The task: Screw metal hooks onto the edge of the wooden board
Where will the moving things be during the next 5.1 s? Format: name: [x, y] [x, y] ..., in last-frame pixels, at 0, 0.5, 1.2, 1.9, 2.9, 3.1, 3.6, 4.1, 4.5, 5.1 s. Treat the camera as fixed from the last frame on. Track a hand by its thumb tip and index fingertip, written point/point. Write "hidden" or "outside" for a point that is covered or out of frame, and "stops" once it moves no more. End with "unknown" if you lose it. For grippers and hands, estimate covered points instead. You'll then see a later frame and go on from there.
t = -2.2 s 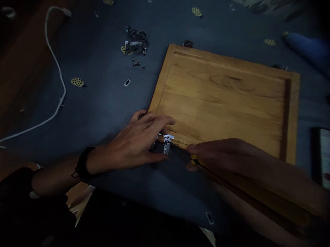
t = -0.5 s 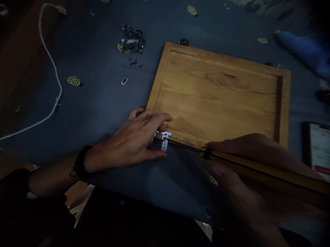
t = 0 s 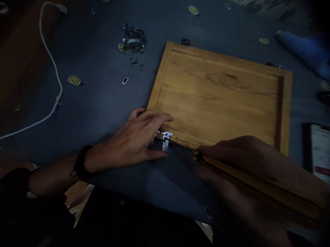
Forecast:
yellow and black screwdriver: [235, 174] [231, 175] [231, 176] [230, 165] [270, 149] [268, 151] [264, 150] [255, 152] [256, 155] [243, 152]
right hand: [191, 163]/[189, 150] [193, 167]/[189, 156] [203, 165]/[197, 159] [208, 174]/[194, 153] [249, 137]/[243, 143] [240, 140]/[243, 144] [230, 139]/[235, 144] [222, 141]/[228, 145] [220, 142]/[225, 146] [210, 145]/[213, 145]

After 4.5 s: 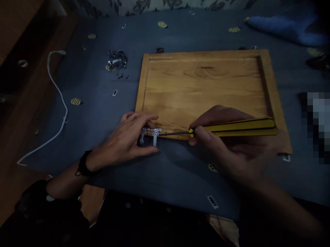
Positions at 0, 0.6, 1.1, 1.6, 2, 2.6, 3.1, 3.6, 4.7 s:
yellow and black screwdriver: [217, 130] [206, 130] [183, 128] [175, 127] [167, 121] [167, 116] [168, 117] [166, 117] hidden
left hand: [159, 150]/[159, 119] [158, 149]/[159, 119] [158, 151]/[157, 120] [199, 158]/[190, 119] [180, 135]/[175, 114] [175, 135]/[179, 85] [177, 127]/[185, 85] [178, 118]/[177, 97] unknown
right hand: [190, 126]/[193, 128] [182, 130]/[185, 130] [161, 136]/[166, 131] [155, 131]/[165, 134] [145, 151]/[153, 126] [143, 149]/[153, 129] [146, 146]/[153, 130] [145, 146]/[153, 130] [145, 149]/[153, 130]

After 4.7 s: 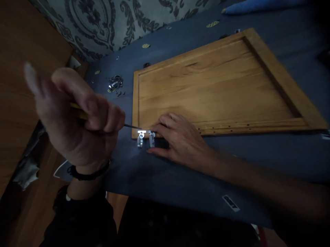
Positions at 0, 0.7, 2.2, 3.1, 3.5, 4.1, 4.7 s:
yellow and black screwdriver: hidden [121, 123] [130, 119] [103, 110] [120, 116] [122, 122] [131, 123]

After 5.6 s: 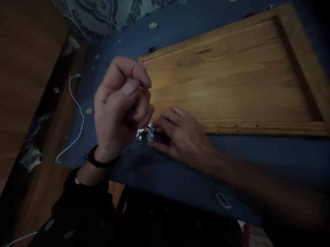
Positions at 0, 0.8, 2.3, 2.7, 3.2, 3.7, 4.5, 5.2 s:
yellow and black screwdriver: hidden [121, 113] [106, 106] [111, 107] [134, 102] [167, 94] [168, 99] [168, 100]
left hand: [137, 64]/[139, 88] [105, 61]/[112, 81] [98, 52]/[96, 69] [99, 67]/[98, 72] [99, 64]/[117, 78] [120, 58]/[124, 62] [115, 79]/[111, 74] [116, 78]/[112, 73]
right hand: [144, 141]/[154, 127] [146, 143]/[153, 127] [147, 142]/[152, 127] [146, 146]/[150, 125] [161, 116]/[157, 102] [171, 106]/[167, 106] [174, 105]/[172, 106] [174, 106]/[172, 106]

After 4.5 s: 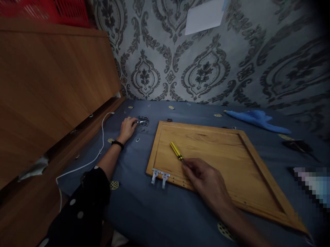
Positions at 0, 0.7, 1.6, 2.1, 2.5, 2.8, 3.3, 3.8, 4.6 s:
silver metal hook: hidden hidden hidden hidden [141, 126] [142, 124] [169, 153] [173, 166] [177, 184]
left hand: [139, 124]/[137, 120] [139, 124]/[137, 119] [139, 124]/[137, 120] [142, 128]/[141, 124] [141, 128]/[140, 125] [144, 125]/[143, 123] [169, 150]/[165, 149] [174, 165]/[172, 164] [173, 204]/[176, 179]
right hand: [185, 164]/[182, 163] [185, 165]/[182, 163] [184, 166]/[182, 163] [184, 166]/[182, 164] [184, 166]/[182, 164] [185, 166]/[182, 164] [186, 164]/[182, 155] [179, 175]/[178, 179] [170, 192]/[177, 201]

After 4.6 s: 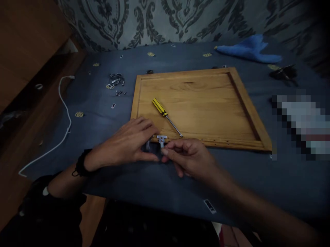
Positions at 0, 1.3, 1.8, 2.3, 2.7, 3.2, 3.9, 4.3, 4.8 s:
left hand: [159, 160]/[160, 137] [160, 153]/[161, 138] [160, 157]/[154, 136] [163, 154]/[158, 139] stops
right hand: [153, 152]/[162, 157] [172, 148]/[160, 141] [174, 149]/[160, 143] [177, 149]/[159, 144] [175, 150]/[159, 146] stops

